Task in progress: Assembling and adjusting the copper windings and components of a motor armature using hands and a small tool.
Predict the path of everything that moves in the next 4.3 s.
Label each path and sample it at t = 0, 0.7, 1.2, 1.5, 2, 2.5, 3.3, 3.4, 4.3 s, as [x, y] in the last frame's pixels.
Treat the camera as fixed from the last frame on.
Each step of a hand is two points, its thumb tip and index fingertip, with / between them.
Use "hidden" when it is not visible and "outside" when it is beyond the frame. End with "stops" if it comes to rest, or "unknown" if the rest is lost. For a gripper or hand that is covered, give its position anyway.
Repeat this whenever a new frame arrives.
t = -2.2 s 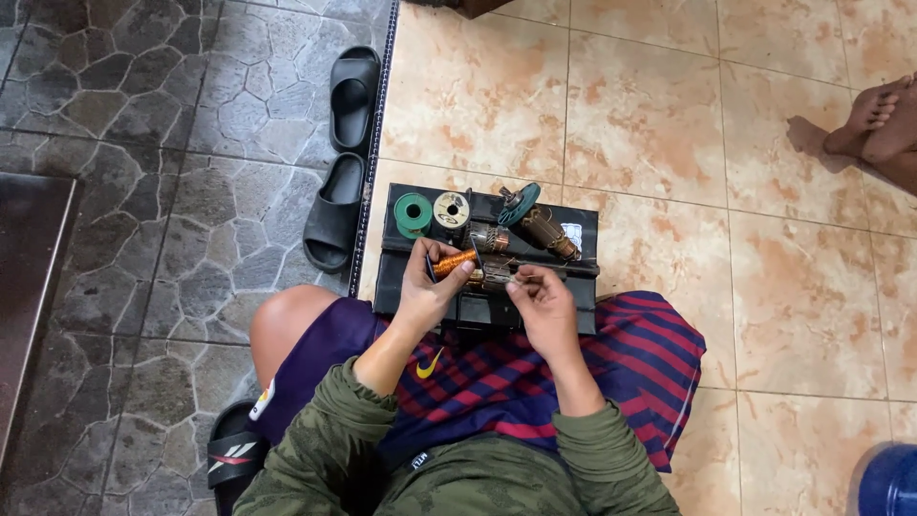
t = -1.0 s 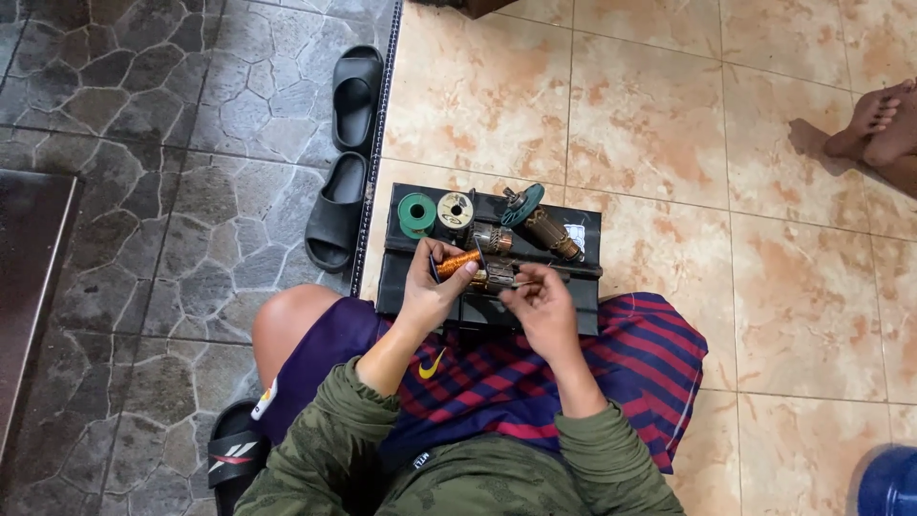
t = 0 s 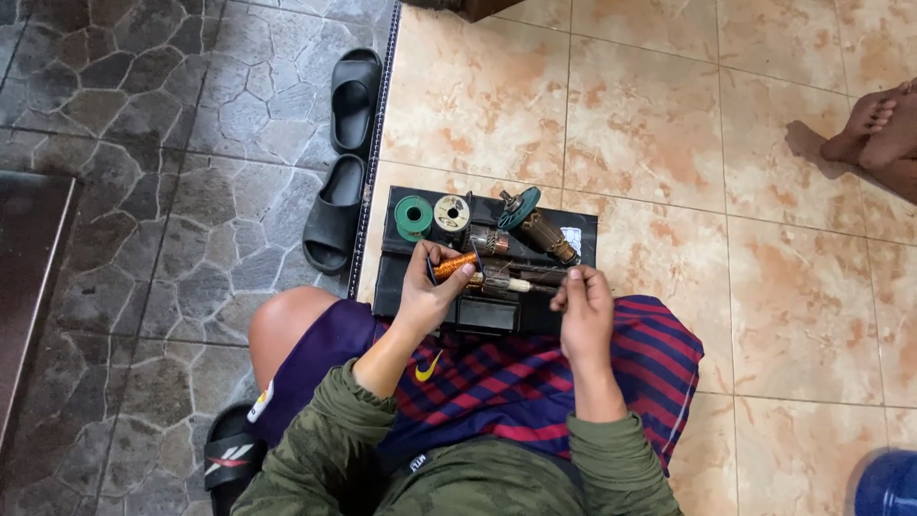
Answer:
right hand: [574, 275]/[566, 273] [499, 281]/[496, 282] [499, 284]/[495, 284] [497, 287]/[494, 288] [497, 281]/[495, 283] [499, 278]/[492, 279] [499, 297]/[508, 278] [499, 290]/[504, 279] [507, 283]/[507, 276]

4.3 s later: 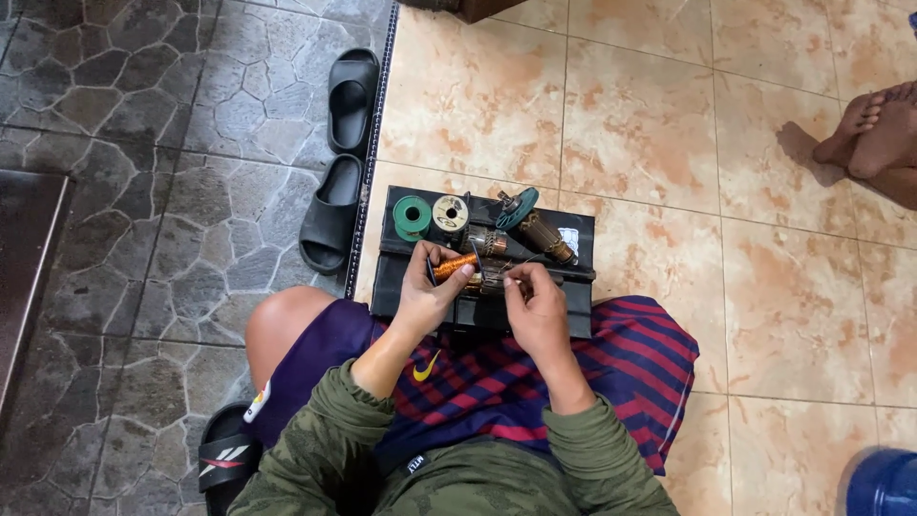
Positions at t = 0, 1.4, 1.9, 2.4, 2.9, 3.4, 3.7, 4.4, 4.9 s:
right hand: [507, 284]/[507, 278] [497, 291]/[503, 281] [495, 283]/[495, 278] [567, 272]/[567, 269] [514, 288]/[520, 277] [499, 280]/[498, 277] [500, 283]/[496, 279] [514, 285]/[526, 269] [502, 282]/[500, 279]

